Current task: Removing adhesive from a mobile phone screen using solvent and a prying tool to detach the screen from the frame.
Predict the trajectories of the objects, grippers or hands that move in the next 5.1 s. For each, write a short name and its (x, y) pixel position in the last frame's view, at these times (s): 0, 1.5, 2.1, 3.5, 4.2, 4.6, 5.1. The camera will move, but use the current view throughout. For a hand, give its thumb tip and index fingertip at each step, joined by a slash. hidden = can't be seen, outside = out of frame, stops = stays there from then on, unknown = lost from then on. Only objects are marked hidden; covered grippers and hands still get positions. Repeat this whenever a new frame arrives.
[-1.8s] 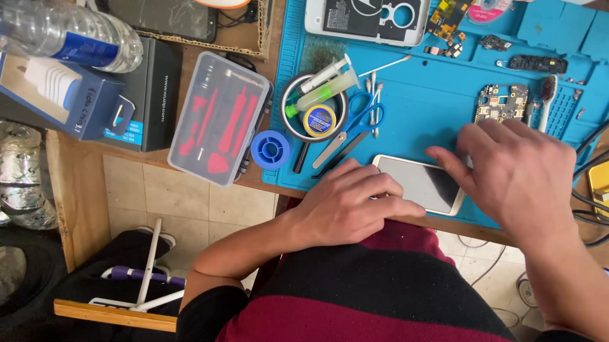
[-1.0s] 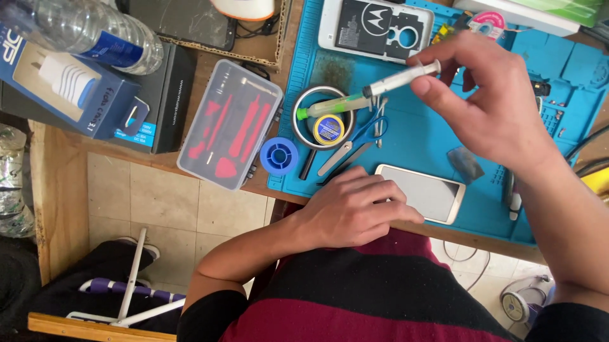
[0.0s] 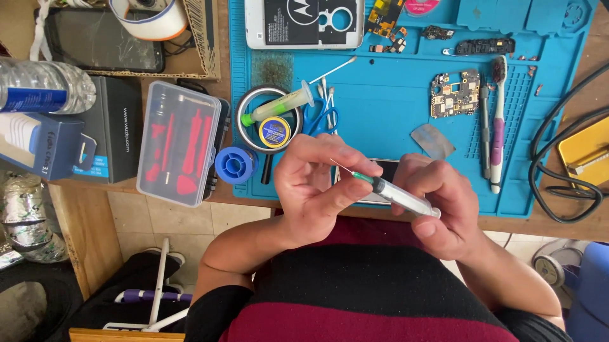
clear syringe with green needle hub: (397, 195) (397, 188) (402, 173) (393, 114) hidden hidden hidden
clear plastic solvent bottle: hidden hidden hidden hidden (385, 121) (391, 135) (399, 151)
white bottle cap with blue liner: hidden hidden hidden hidden (396, 88) (416, 112) (420, 140)
left hand: (368, 189)/(347, 162) (393, 190)/(408, 176) (392, 178)/(412, 158) (411, 125)/(421, 79) (415, 163)/(370, 54) (416, 175)/(388, 72) (417, 190)/(397, 90)
right hand: (420, 223)/(411, 204) (409, 220)/(416, 202) (410, 200)/(439, 182) unknown

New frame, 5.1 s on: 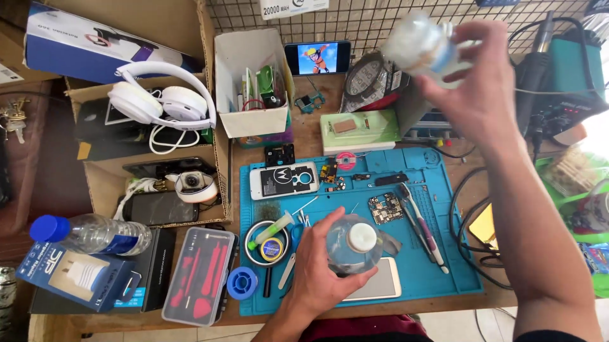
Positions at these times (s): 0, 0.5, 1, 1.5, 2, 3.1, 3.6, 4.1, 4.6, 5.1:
clear syringe with green needle hub: hidden hidden hidden hidden hidden hidden hidden hidden (384, 215) (476, 256)
clear plastic solvent bottle: (352, 246) (352, 241) (363, 225) (351, 228) (341, 217) (333, 226) (338, 228) (332, 219) (349, 225) (369, 222)
white bottle cap with blue liner: (362, 237) (360, 228) (413, 224) (399, 226) (391, 222) (379, 227) (391, 227) hidden hidden hidden
small translucent white plastic jar: (419, 46) (482, 65) hidden hidden hidden hidden hidden hidden hidden hidden
left hand: (373, 272)/(339, 211) (375, 268)/(338, 208) (344, 243)/(366, 199) (325, 242)/(350, 198) (305, 226)/(341, 191) (321, 243)/(332, 196) (319, 240)/(334, 197) (311, 228)/(326, 190) (319, 219)/(345, 198) (346, 203)/(368, 196)
right hand: (413, 82)/(452, 37) (455, 96)/(516, 64) (399, 224)/(430, 225) (393, 242)/(400, 221) (388, 236)/(393, 215) (382, 235)/(377, 220) (388, 238)/(393, 219) (363, 238)/(368, 219) (387, 215)/(395, 211) (461, 261)/(481, 249)

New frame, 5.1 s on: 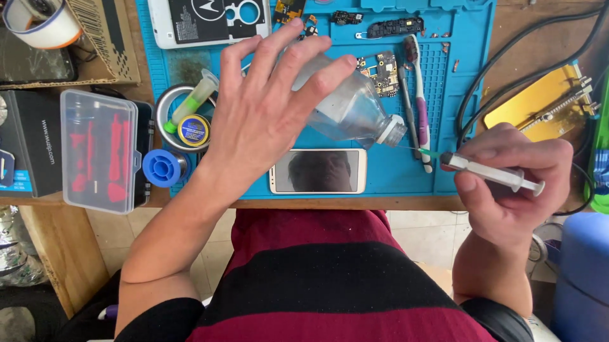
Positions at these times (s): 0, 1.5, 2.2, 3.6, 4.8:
clear syringe with green needle hub: (487, 172) (436, 141) (519, 135) (387, 112) (389, 105)
clear plastic solvent bottle: (340, 103) (354, 104) (348, 96) (261, 119) (257, 99)
left hand: (309, 64)/(345, 56) (339, 115)/(377, 57) (346, 104)/(362, 47) (289, 127)/(266, 70) (285, 67)/(301, 65)
right hand: (461, 174)/(499, 163) (432, 144)/(485, 138) (534, 148)/(545, 146) (382, 127)/(363, 117) (376, 122)/(361, 113)

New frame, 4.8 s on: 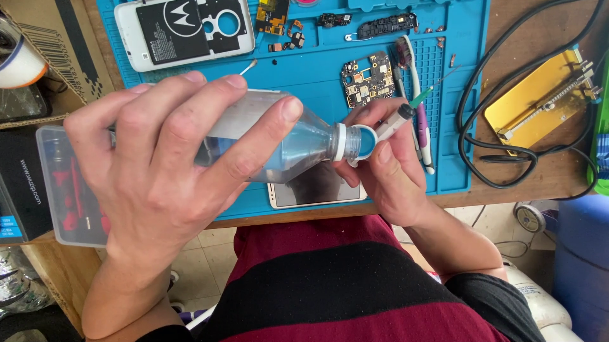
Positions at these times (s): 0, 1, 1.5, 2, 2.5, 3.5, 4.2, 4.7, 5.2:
clear syringe with green needle hub: (391, 124) (388, 126) (390, 128) (392, 128) (401, 132) (416, 138) (394, 148) (397, 140) (451, 134)
clear plastic solvent bottle: (247, 135) (238, 133) (241, 134) (242, 135) (261, 141) (282, 85) (280, 91) stops
white bottle cap with blue liner: (362, 142) (358, 144) (361, 146) (362, 146) (370, 153) (387, 157) (367, 166) (367, 158) (338, 150)
left hand: (275, 95)/(293, 95) (268, 95)/(295, 93) (269, 98)/(299, 97) (272, 97)/(298, 99) (276, 104)/(293, 101) (314, 125)/(261, 32) (381, 177)/(348, 150) (372, 154)/(351, 147) (337, 155)/(325, 142)
right hand: (379, 146)/(361, 132) (376, 147)/(357, 134) (379, 148)/(359, 134) (380, 150)/(360, 135) (389, 158)/(367, 139) (412, 160)/(386, 144) (389, 168)/(365, 152) (391, 157)/(370, 136) (440, 148)/(428, 96)

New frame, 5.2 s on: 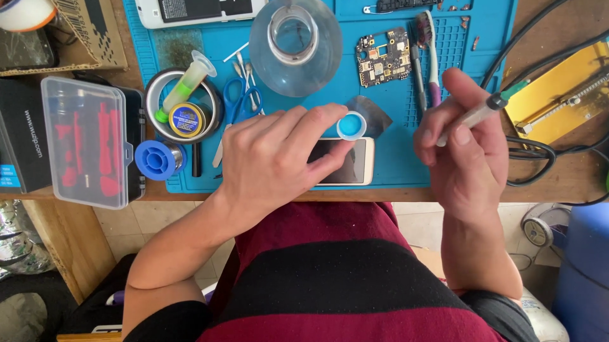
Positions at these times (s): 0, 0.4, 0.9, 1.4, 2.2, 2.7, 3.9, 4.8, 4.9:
clear syringe with green needle hub: (473, 117) (460, 137) (404, 129) (373, 124) (361, 137) stops
white bottle cap with blue liner: (351, 125) (326, 117) (323, 109) stops
left hand: (349, 131)/(338, 115) (324, 126)/(311, 107) (317, 129)/(306, 101) (333, 129)/(320, 104) (342, 117)/(338, 111) (334, 117)/(326, 113) (322, 113)/(319, 120) (315, 108)/(311, 126) (314, 109)/(311, 125)
right hand: (459, 131)/(451, 76) (454, 145)/(449, 93) (418, 147)/(434, 123) (393, 141)/(400, 120) (391, 155)/(384, 138) (391, 168)/(410, 146) (403, 164)/(427, 149) (402, 165)/(431, 147) (404, 166)/(432, 147)

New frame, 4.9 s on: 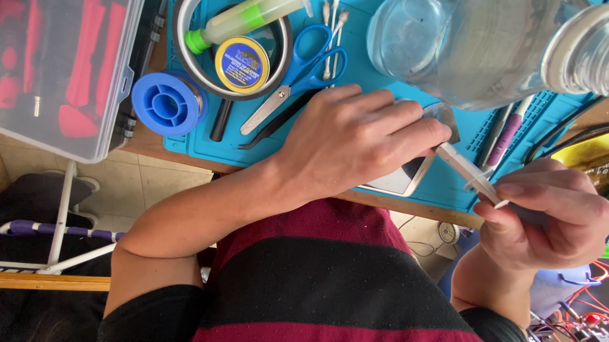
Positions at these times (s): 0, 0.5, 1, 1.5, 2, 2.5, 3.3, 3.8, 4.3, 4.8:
left hand: (439, 117)/(421, 133) (440, 119)/(422, 132) (440, 122)/(425, 131) (439, 119)/(424, 132) (440, 118)/(421, 133) (439, 118)/(419, 134) (436, 123)/(423, 132) (434, 117)/(422, 136) (436, 120)/(423, 136) (439, 120)/(436, 137)
right hand: (482, 203)/(516, 191) (484, 209)/(518, 196) (485, 209)/(521, 199) (488, 213)/(525, 203) (494, 217)/(527, 207) (496, 221)/(531, 212) (502, 226)/(536, 216) (503, 232)/(536, 220) (504, 238)/(537, 221) (508, 236)/(538, 219)

